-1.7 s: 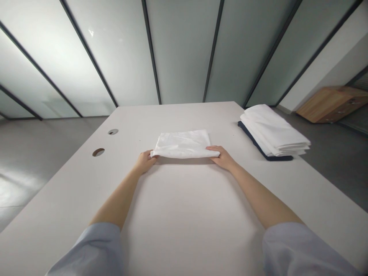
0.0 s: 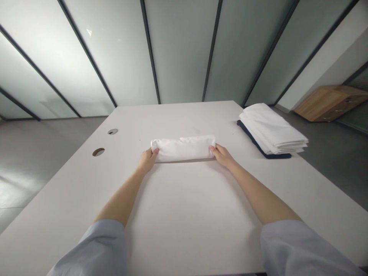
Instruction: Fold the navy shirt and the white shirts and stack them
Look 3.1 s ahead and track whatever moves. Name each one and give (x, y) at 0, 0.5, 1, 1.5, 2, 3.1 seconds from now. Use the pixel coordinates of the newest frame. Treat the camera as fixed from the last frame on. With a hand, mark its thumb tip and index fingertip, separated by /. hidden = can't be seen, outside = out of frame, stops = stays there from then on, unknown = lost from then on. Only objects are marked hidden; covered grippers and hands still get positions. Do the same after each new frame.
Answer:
folded white shirt: (184, 149) (184, 151) (185, 151) (183, 151) (182, 153) (203, 154)
left hand: (157, 149)/(156, 154) (156, 151)/(153, 147) (167, 149)/(167, 141) (181, 148)/(176, 144) (166, 148)/(157, 143) (156, 147)/(154, 144)
right hand: (210, 147)/(209, 151) (208, 148)/(210, 144) (200, 147)/(198, 139) (184, 148)/(185, 145) (195, 144)/(201, 144) (204, 153)/(206, 151)

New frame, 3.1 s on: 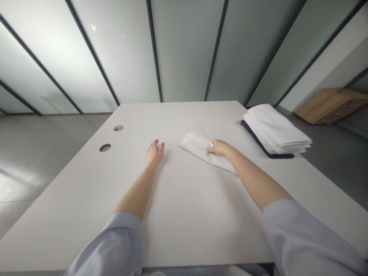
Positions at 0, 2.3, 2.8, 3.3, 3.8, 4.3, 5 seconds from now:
folded white shirt: (207, 152) (277, 122) (284, 123) stops
left hand: (161, 144)/(159, 141) (167, 151)/(164, 145) (169, 151)/(167, 144) (178, 156)/(172, 146) (178, 156)/(171, 146) unknown
right hand: (209, 151)/(210, 149) (278, 121)/(289, 120) (216, 136)/(217, 128) (195, 155)/(200, 144) unknown

